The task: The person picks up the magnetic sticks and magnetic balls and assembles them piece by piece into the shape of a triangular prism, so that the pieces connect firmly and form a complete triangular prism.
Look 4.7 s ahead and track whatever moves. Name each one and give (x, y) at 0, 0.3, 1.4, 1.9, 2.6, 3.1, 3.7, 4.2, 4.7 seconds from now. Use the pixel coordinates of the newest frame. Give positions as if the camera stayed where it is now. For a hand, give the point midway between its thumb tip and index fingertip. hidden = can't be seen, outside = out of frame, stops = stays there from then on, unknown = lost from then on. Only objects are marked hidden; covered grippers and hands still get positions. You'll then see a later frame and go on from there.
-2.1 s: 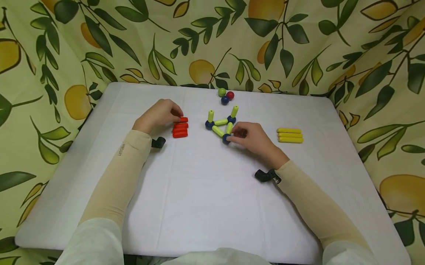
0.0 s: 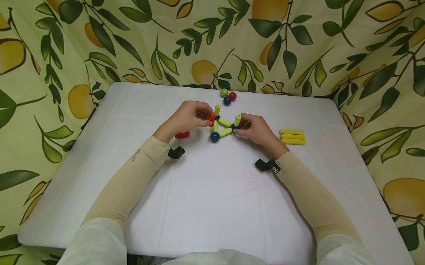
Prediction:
short red magnetic stick: (212, 118) (213, 121) (213, 127) stops
left hand: (214, 120) (215, 121) (216, 134) (215, 136) stops
right hand: (239, 129) (239, 129) (239, 130) (239, 137) (243, 139) (244, 133) (242, 87) (235, 93) (238, 92)

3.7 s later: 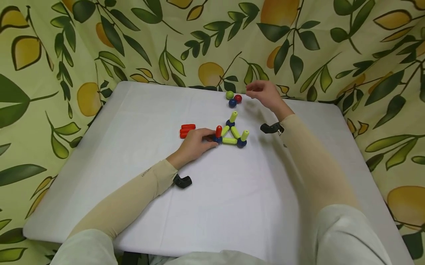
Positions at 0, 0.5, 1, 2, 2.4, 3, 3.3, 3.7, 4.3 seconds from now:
red magnetic ball: (238, 99) (237, 98) (241, 96) (237, 108) (234, 106) stops
right hand: (249, 90) (241, 96) (243, 95) (240, 107) (237, 105) (244, 93) (241, 94) (235, 101) (238, 98)

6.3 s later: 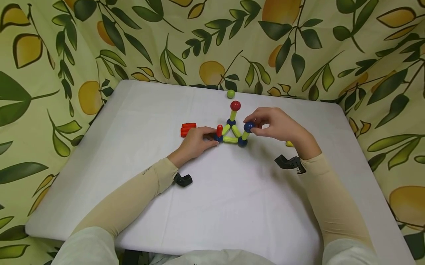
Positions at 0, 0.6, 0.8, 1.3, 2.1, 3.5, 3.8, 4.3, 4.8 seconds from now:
light green magnetic ball: (230, 94) (230, 94) (230, 94) (231, 95) (243, 82) (221, 123) stops
right hand: (251, 126) (243, 83) (237, 85) (233, 95) (244, 80) (221, 124) (231, 115) (306, 115) (306, 139)

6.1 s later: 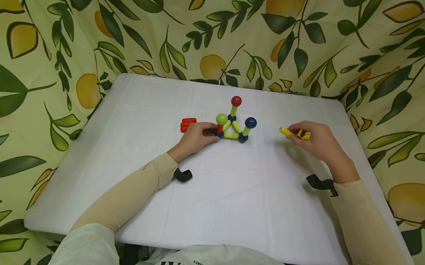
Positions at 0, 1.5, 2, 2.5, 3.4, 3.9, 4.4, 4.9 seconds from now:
long yellow magnetic stick: (288, 133) (236, 119) (235, 125) (232, 127) stops
left hand: (221, 133) (221, 133) (221, 133) (221, 133) (190, 113) (189, 118) (189, 118) (191, 113)
right hand: (293, 134) (238, 119) (238, 126) (237, 127) (255, 131) (253, 134) stops

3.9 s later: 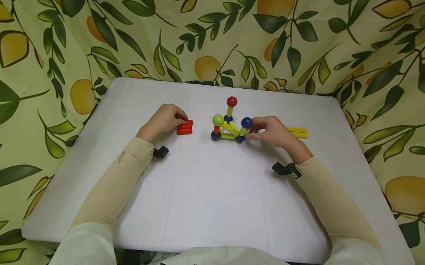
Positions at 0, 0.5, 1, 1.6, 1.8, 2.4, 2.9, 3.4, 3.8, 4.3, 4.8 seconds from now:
short red magnetic stick: (216, 129) (216, 129) (216, 129) (216, 129) (216, 129) (216, 129) (216, 129) (216, 129) (216, 130) (217, 124) (220, 115)
red magnetic ball: (232, 102) (232, 102) (232, 102) (232, 102) (232, 102) (232, 102) (232, 102) (232, 102) (232, 102) (241, 103) (250, 112)
dark blue magnetic ball: (246, 123) (246, 123) (246, 123) (246, 123) (246, 123) (246, 123) (246, 123) (246, 123) (246, 122) (244, 125) (231, 127)
light green magnetic ball: (218, 120) (218, 120) (218, 120) (218, 120) (218, 120) (218, 120) (218, 120) (218, 120) (218, 120) (219, 115) (222, 106)
short red magnetic stick: (187, 122) (186, 121) (188, 114) (220, 101) (235, 106) (235, 116) (236, 120) (234, 121) (232, 121) (231, 119) (226, 116)
left hand: (185, 120) (185, 120) (187, 114) (220, 103) (234, 108) (237, 117) (237, 122) (235, 110) (216, 130) (218, 129) (221, 119)
right hand: (249, 134) (247, 133) (246, 133) (247, 133) (247, 134) (247, 134) (247, 134) (247, 134) (245, 137) (243, 140) (235, 145)

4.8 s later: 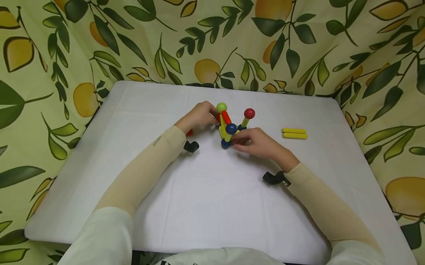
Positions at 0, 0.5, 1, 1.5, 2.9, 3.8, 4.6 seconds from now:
dark blue magnetic ball: (231, 129) (223, 125) (222, 125) stops
long yellow magnetic stick: (295, 136) (295, 136) (295, 136) (295, 136) (284, 132) (236, 107) (230, 123)
left hand: (221, 121) (222, 117) (223, 115) (215, 125) (218, 137) stops
right hand: (235, 146) (227, 147) (227, 146) (272, 132) (290, 134) (240, 105) (234, 124)

